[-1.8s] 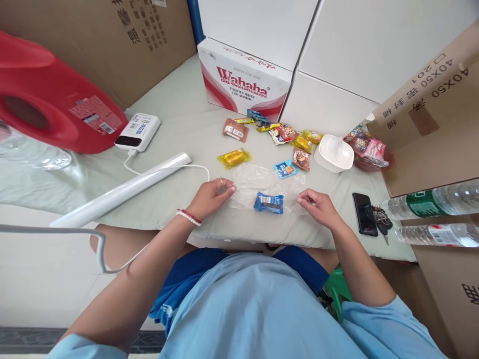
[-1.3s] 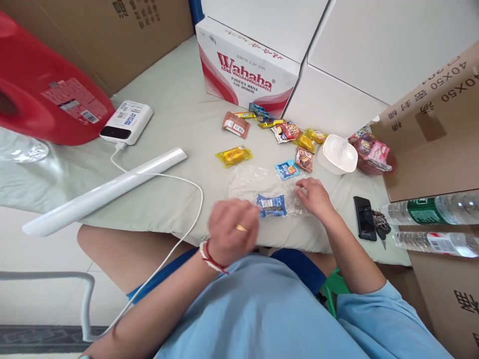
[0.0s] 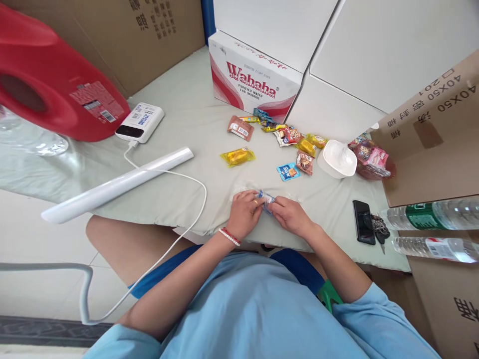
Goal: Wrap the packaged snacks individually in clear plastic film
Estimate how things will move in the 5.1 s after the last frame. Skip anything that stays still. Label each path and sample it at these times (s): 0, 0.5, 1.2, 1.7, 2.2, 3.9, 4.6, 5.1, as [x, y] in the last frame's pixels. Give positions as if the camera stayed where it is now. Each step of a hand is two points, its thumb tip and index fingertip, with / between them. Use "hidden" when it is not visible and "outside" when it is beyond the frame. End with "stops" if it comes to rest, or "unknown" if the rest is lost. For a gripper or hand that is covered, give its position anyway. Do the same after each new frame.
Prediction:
dark blue snack packet: [266, 199] [261, 198] [271, 195] [266, 196] [266, 194] [370, 154] [374, 156] [374, 156]
clear plastic film sheet: [264, 198] [258, 198] [274, 199] [278, 207] [267, 195] [370, 154] [374, 156] [374, 156]
left hand: [262, 205]/[267, 202] [248, 178]/[235, 166] [270, 206]/[277, 205] [272, 212]/[276, 208] [268, 212]/[273, 203] [242, 208]/[248, 203] stops
right hand: [272, 210]/[269, 213] [269, 212]/[256, 204] [278, 203]/[274, 196] [292, 217]/[291, 215] [272, 189]/[271, 193] [373, 156]/[373, 153] [344, 143]/[347, 149] [361, 146]/[358, 151]

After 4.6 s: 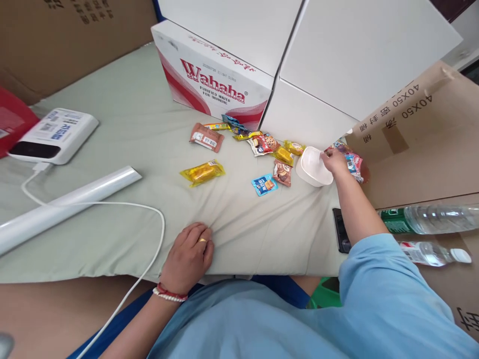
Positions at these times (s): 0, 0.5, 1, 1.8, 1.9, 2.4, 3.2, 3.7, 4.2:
clear plastic film sheet: hidden [323, 166] [327, 166] [222, 251] [220, 252] [226, 257] [225, 254] [225, 255] [234, 248]
folded wad of plastic film: hidden hidden [310, 160] [246, 175] [247, 174] [253, 174] [320, 151] [330, 186] [330, 186]
folded wad of plastic film: hidden hidden hidden [283, 165] [283, 165] [274, 166] [320, 151] hidden hidden
left hand: [208, 239]/[216, 232] [208, 238]/[215, 233] [208, 238]/[214, 234] [228, 258]/[223, 252] [227, 260]/[220, 253] [223, 266]/[224, 269] [225, 263]/[224, 251] [224, 255]/[226, 254] [232, 255]/[232, 249]
right hand: [321, 150]/[324, 156] [337, 154]/[335, 159] [343, 157]/[347, 165] [251, 185]/[252, 177] [252, 179]/[249, 178] [274, 170]/[277, 163] [320, 158]/[323, 152] [227, 253]/[227, 249] [232, 253]/[233, 252]

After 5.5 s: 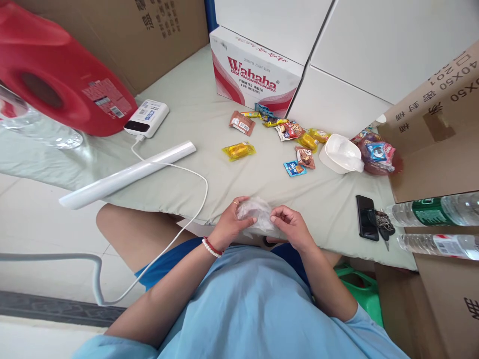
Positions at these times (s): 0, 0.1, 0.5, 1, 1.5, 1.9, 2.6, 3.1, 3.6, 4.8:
clear plastic film sheet: [257, 215] [262, 221] [278, 219] [280, 211] [258, 206] [259, 209] [281, 210] [274, 209] [258, 203] [264, 198]
left hand: [259, 217]/[250, 200] [255, 214]/[248, 205] [252, 204]/[253, 212] [253, 205]/[247, 197] [231, 199]/[221, 189] [234, 202]/[228, 189] [283, 190]/[272, 182] [253, 197]/[250, 193] [216, 196]/[211, 191] [252, 197]/[254, 183]
right hand: [272, 217]/[273, 219] [281, 212]/[282, 213] [297, 213]/[296, 213] [319, 210]/[319, 212] [294, 210]/[296, 214] [289, 192]/[290, 191] [301, 202]/[301, 202] [302, 214]/[306, 206] [296, 179]/[297, 184] [291, 132]/[291, 132]

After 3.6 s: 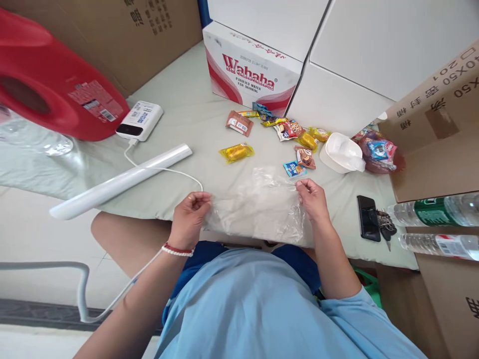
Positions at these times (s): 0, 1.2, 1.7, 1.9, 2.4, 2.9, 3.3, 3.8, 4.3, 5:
yellow and orange snack bar: [249, 114] [249, 114] [249, 114] [249, 114] [242, 109] [258, 117] [259, 197] [267, 206] [266, 201] [264, 196]
yellow and black snack bar: hidden [265, 116] [260, 118] [258, 118] [256, 114] [253, 106] [258, 192] [260, 192] [261, 190] [262, 188]
left hand: [214, 201]/[209, 196] [252, 200]/[253, 186] [252, 201]/[253, 186] [252, 201]/[253, 186] [252, 201]/[252, 186] [252, 201]/[253, 185] [252, 200]/[251, 181] [252, 200]/[250, 178] [255, 201]/[252, 179] [248, 201]/[252, 184]
right hand: [297, 182]/[298, 187] [290, 132]/[290, 131] unknown

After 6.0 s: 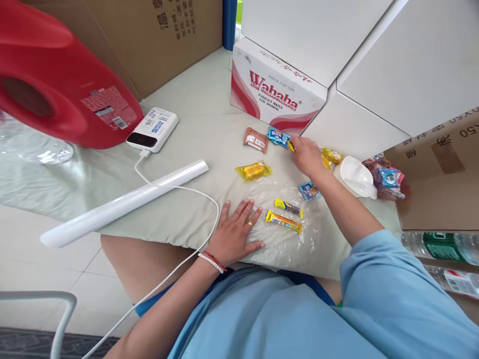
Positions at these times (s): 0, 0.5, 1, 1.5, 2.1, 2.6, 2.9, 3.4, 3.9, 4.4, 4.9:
clear plastic film sheet: [284, 225] [284, 225] [284, 225] [284, 225] [284, 225] [287, 229] [282, 213] stops
yellow and orange snack bar: [284, 221] [284, 221] [288, 223] [289, 228] [288, 232] [288, 232] [288, 232] [288, 232] [288, 232] [288, 232] [296, 236]
yellow snack bar: [291, 147] [273, 212] [279, 210] [283, 216] [281, 219] [281, 219] [281, 219] [281, 219] [281, 219] [281, 219] [291, 222]
red and white snack packet: [303, 155] [303, 155] [303, 155] [303, 155] [303, 155] [303, 155] [303, 155] [298, 188] [314, 168] stops
left hand: [263, 242]/[262, 209] [250, 232]/[254, 213] [271, 233]/[277, 226] [264, 226]/[273, 217] [251, 259]/[261, 235] [247, 234]/[245, 235] [251, 204]/[247, 206] [252, 205]/[249, 206] [252, 204]/[250, 207] [250, 203]/[248, 205] [286, 240]/[292, 227]
right hand: [294, 149]/[289, 144] [279, 209]/[273, 199] [293, 207]/[288, 204] [290, 207]/[285, 203] [295, 232]/[290, 218] [319, 258]/[314, 259] [314, 219]/[311, 221] [302, 190]/[306, 183] [297, 177]/[295, 170] [306, 220]/[304, 220] [300, 211]/[301, 214]

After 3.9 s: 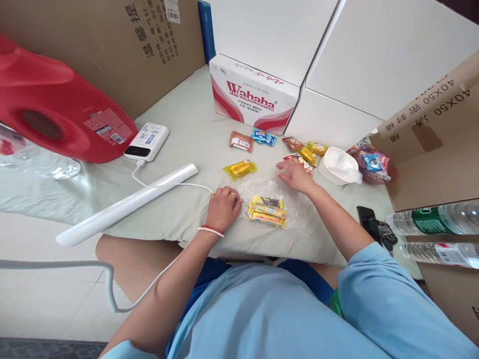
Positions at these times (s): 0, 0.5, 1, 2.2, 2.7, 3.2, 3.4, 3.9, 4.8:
clear plastic film sheet: [268, 203] [267, 204] [268, 203] [269, 200] [267, 205] [257, 207] [259, 205] [270, 209] [285, 217]
yellow and orange snack bar: [267, 218] [267, 218] [280, 223] [279, 217] [278, 218] [259, 219] [261, 216] [273, 224] [274, 224]
yellow snack bar: [267, 210] [267, 210] [277, 212] [278, 210] [277, 211] [260, 210] [262, 209] [271, 213] [274, 215]
left hand: [240, 200]/[239, 202] [238, 198]/[237, 201] [272, 227]/[278, 216] [275, 218]/[276, 201] [270, 215]/[270, 205] [242, 211]/[245, 203] [249, 203]/[241, 196] [267, 215]/[269, 212] [268, 220]/[270, 214]
right hand: [280, 170]/[278, 165] [293, 209]/[291, 210] [287, 201]/[288, 205] [279, 189]/[277, 177] [273, 195]/[269, 195] [269, 220]/[259, 215] [266, 222]/[257, 215] [277, 218]/[270, 217] [299, 209]/[297, 217]

